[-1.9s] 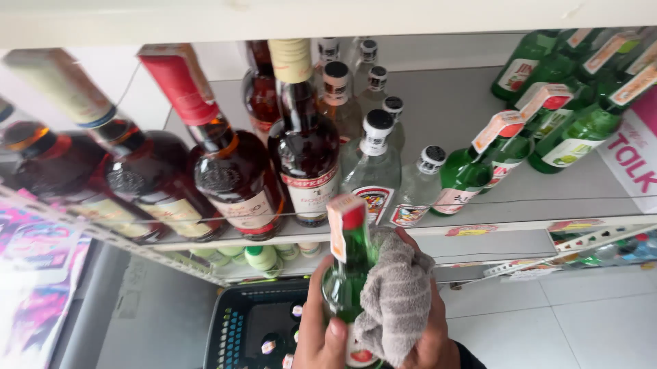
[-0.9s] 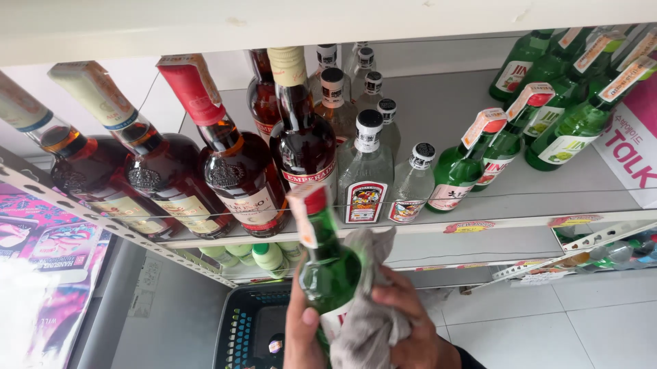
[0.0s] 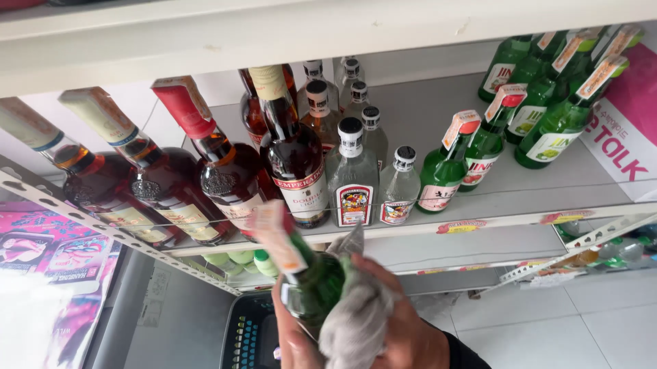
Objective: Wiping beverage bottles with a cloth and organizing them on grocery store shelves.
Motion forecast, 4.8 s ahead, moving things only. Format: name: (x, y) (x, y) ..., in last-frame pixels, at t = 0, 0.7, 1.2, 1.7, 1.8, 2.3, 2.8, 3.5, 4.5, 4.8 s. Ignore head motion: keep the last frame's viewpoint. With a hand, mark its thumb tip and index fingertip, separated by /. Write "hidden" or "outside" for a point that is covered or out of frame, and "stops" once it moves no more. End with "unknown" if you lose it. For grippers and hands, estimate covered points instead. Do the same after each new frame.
green Jinro strawberry soju bottle with red cap: (306, 289) (375, 324) (377, 325) (379, 309) (379, 305) (373, 307) (381, 303) (390, 295) (391, 297) (377, 297)
gray striped cloth: (356, 313) (411, 257) (416, 253) (421, 231) (438, 222) (408, 231) (430, 216) (440, 216) (470, 222) (426, 261)
left hand: (297, 333)/(291, 266) (398, 360)/(362, 273) (387, 354)/(371, 283) (399, 353)/(353, 280) (395, 346)/(357, 279) (386, 360)/(363, 288) (390, 353)/(374, 289) (402, 344)/(369, 275) (398, 335)/(359, 275) (400, 333)/(356, 275)
right hand: (345, 353)/(346, 339) (377, 289)/(407, 218) (381, 290)/(406, 224) (394, 266)/(421, 222) (403, 277)/(423, 235) (408, 282)/(413, 201) (427, 265)/(427, 225) (442, 249)/(440, 203) (441, 258)/(443, 210) (469, 222)/(426, 191)

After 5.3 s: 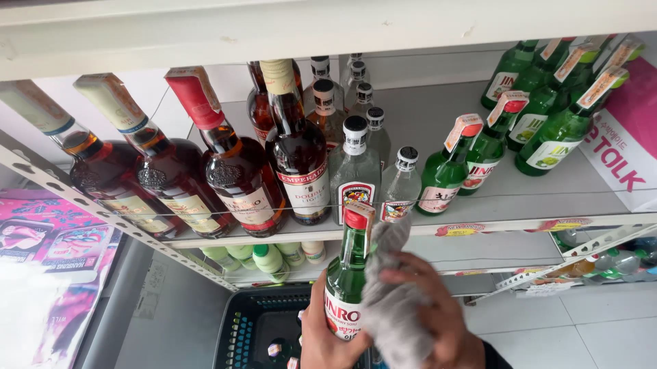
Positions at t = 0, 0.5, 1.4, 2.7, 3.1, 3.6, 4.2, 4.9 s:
green Jinro strawberry soju bottle with red cap: (347, 282) (334, 292) (312, 297) (345, 325) (316, 319) (324, 326) (343, 319) (331, 322)
gray striped cloth: (392, 302) (425, 295) (410, 291) (385, 294) (353, 282) (365, 293) (382, 262) (375, 272)
left hand: (375, 324)/(336, 267) (361, 333)/(331, 272) (319, 352)/(327, 287) outside/(349, 293) outside/(321, 289) outside/(313, 271) outside/(339, 294) outside/(330, 298)
right hand: (381, 327)/(385, 303) (412, 343)/(388, 302) (392, 302)/(397, 280) (393, 301)/(371, 266) (366, 300)/(357, 248) (362, 294)/(357, 259) (380, 290)/(386, 254) (395, 282)/(383, 254)

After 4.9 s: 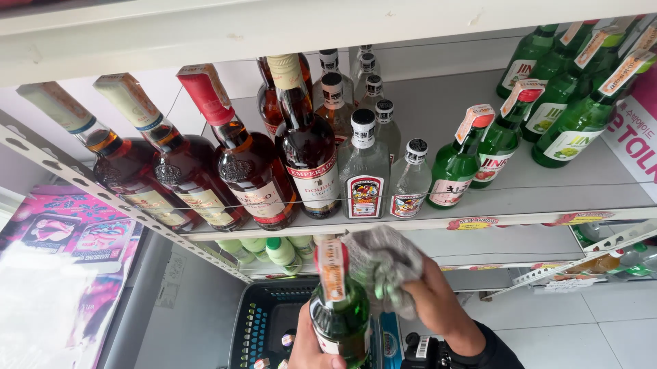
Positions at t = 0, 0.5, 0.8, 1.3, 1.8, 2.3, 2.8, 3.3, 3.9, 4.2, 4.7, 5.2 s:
green Jinro strawberry soju bottle with red cap: (340, 313) (333, 307) (327, 320) (334, 326) (346, 311) (345, 304) (348, 326) (325, 267) (319, 268) (335, 291) (352, 302) (344, 297)
gray striped cloth: (385, 264) (368, 258) (352, 267) (368, 277) (388, 257) (388, 261) (396, 292) (359, 315) (355, 320) (376, 256) (390, 269) (376, 274)
left hand: (339, 359)/(340, 289) (340, 356)/(347, 296) (330, 363)/(340, 296) (355, 348)/(341, 303) (350, 355)/(354, 279) (344, 351)/(348, 270) (345, 354)/(342, 291) (334, 318)/(333, 271) (310, 312)/(319, 266) (326, 324)/(331, 273) (355, 338)/(347, 273) (367, 317)/(331, 260)
right hand: (404, 275)/(393, 247) (388, 297)/(379, 281) (377, 299)/(369, 248) (383, 316)/(375, 249) (385, 283)/(397, 229) (383, 283)/(396, 242) (397, 315)/(385, 280) (362, 342)/(355, 318) (362, 345)/(346, 324) (373, 286)/(369, 252) (385, 295)/(378, 259) (375, 298)/(368, 267)

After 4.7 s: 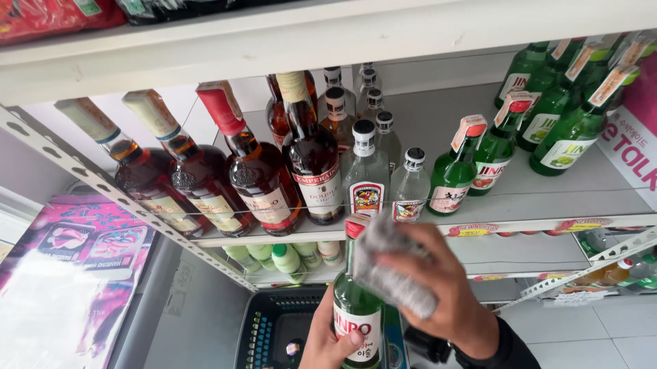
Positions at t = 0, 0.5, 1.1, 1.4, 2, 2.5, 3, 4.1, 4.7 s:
green Jinro strawberry soju bottle with red cap: (355, 300) (347, 295) (330, 265) (320, 277) (299, 265) (309, 287) (296, 260) (305, 252) (302, 281)
gray striped cloth: (390, 264) (377, 268) (371, 314) (376, 321) (356, 324) (330, 268) (328, 325) (340, 307) (352, 311)
left hand: (358, 333)/(350, 273) (370, 315)/(335, 260) (322, 305)/(324, 263) (319, 320)/(323, 275) (280, 298)/(298, 263) (296, 313)/(304, 263) (271, 283)/(285, 252) (298, 291)/(293, 247) (337, 320)/(300, 252)
right hand: (386, 290)/(379, 254) (376, 292)/(369, 261) (369, 340)/(360, 315) (386, 349)/(368, 324) (362, 347)/(345, 332) (327, 310)/(317, 272) (322, 362)/(316, 353) (337, 340)/(339, 321) (342, 342)/(359, 313)

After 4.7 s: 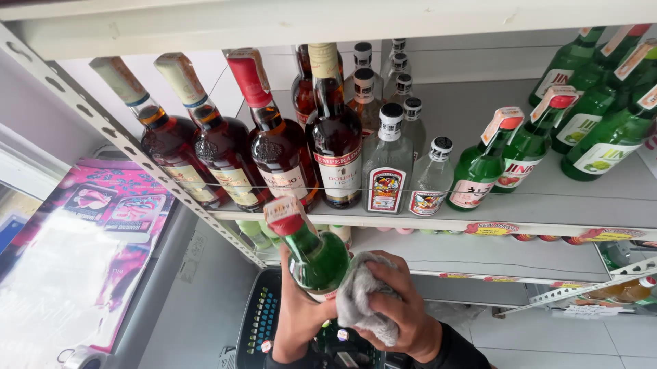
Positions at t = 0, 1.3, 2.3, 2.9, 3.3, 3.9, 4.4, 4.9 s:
green Jinro strawberry soju bottle with red cap: (316, 262) (345, 265) (343, 277) (328, 259) (331, 263) (332, 269) (338, 270) (324, 277)
gray striped cloth: (363, 297) (382, 267) (374, 277) (357, 281) (368, 289) (387, 267) (399, 254) (390, 255)
left hand: (348, 304)/(316, 235) (358, 286)/(335, 226) (352, 259)/(347, 245) (338, 239)/(337, 229) (335, 245)/(333, 241) (319, 250)/(312, 242) (319, 272)/(308, 256) (315, 283)/(298, 259)
right hand: (350, 326)/(371, 300) (371, 285)/(386, 251) (362, 301)/(367, 264) (356, 311)/(351, 290) (361, 311)/(362, 291) (389, 278)/(383, 248) (393, 265)/(391, 232) (384, 264)/(380, 236)

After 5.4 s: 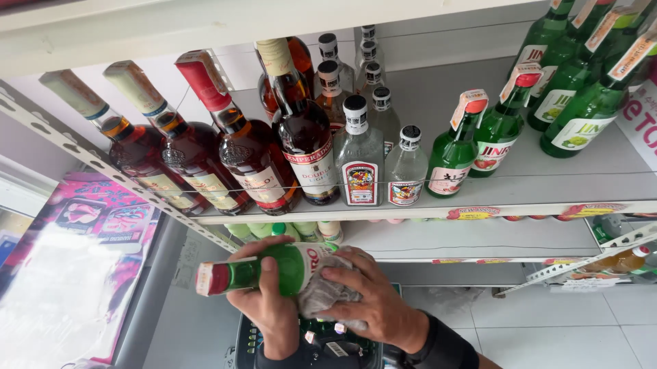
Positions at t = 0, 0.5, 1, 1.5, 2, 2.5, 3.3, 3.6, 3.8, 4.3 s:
green Jinro strawberry soju bottle with red cap: (285, 270) (301, 261) (318, 281) (399, 305) (604, 210) (653, 121) (598, 119) (579, 128) (567, 135) (563, 137)
gray striped cloth: (331, 292) (338, 288) (373, 284) (440, 358) outside hidden outside outside outside outside
green Jinro grape soju bottle with green cap: (584, 117) (584, 117) (584, 117) (584, 117) (584, 117) (584, 117) (584, 117) (584, 117) (584, 117) (601, 104)
left hand: (274, 260)/(264, 245) (302, 247)/(301, 243) (315, 261)/(296, 228) (414, 326)/(416, 242) (635, 238)/(628, 177) outside/(649, 71) (617, 104)/(589, 91) (591, 116)/(570, 104) (576, 126)/(561, 112) (568, 131)/(557, 117)
right hand: (337, 321)/(321, 313) (336, 321)/(330, 314) (364, 286)/(378, 280) (409, 319)/(408, 274) outside outside outside outside outside (621, 95)/(632, 69)

